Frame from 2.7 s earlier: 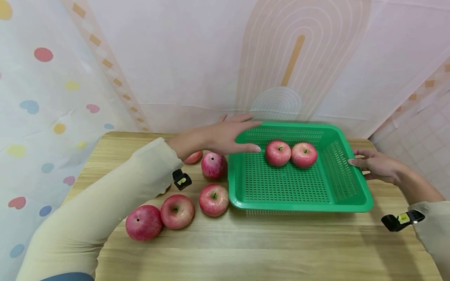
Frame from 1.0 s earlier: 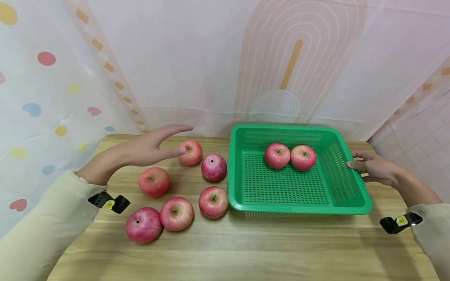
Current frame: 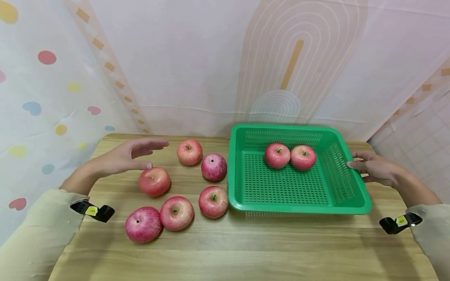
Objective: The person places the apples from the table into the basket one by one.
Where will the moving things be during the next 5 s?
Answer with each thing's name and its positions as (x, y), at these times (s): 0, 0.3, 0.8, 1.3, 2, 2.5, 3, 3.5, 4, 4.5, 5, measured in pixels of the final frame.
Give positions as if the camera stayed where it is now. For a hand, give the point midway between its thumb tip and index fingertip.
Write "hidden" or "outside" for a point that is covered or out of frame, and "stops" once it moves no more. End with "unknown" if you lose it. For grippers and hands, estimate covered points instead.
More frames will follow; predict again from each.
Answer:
orange-red apple: (155, 182) (155, 182) (155, 182) (154, 183) (155, 182) (154, 182) (149, 177) (149, 174) (148, 168) (148, 163) (151, 155)
left hand: (152, 153) (149, 157) (155, 171) (156, 179) (157, 179) (155, 177) (151, 172) (153, 169) (151, 163) (150, 157) (153, 149)

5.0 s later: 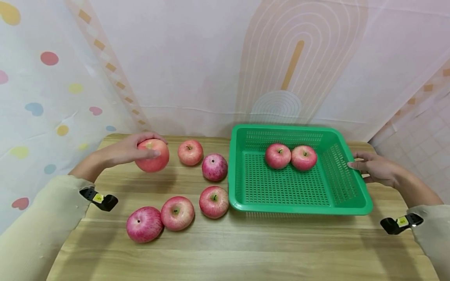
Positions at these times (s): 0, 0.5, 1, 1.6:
orange-red apple: (152, 155) (159, 149) (168, 142) (181, 133)
left hand: (154, 149) (162, 144) (171, 137) (183, 129)

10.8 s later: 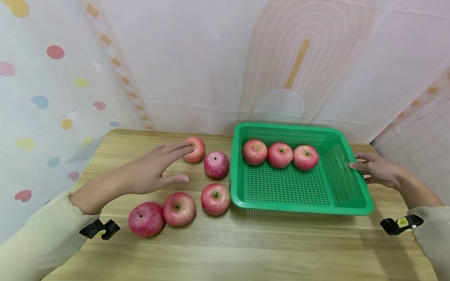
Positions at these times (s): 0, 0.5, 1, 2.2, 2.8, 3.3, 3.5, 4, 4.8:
large streaky magenta apple: (146, 219) (146, 219) (146, 219) (146, 219) (147, 218) (147, 219) (146, 218) (144, 215) (140, 200)
left hand: (182, 163) (166, 175) (155, 191) (149, 211) (150, 213) (150, 213) (150, 212) (147, 210) (144, 197)

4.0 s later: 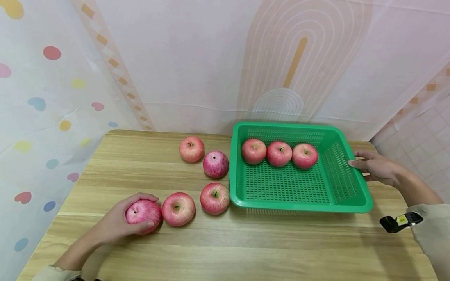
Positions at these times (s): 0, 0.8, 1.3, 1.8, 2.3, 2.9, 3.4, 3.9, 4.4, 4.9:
large streaky magenta apple: (143, 215) (138, 201) (142, 192) (151, 184) (165, 177) (183, 170) (198, 166) (216, 164) (234, 158) (248, 155)
left hand: (147, 210) (143, 197) (146, 190) (156, 182) (169, 177) (186, 172) (201, 171) (218, 169) (235, 163) (251, 159)

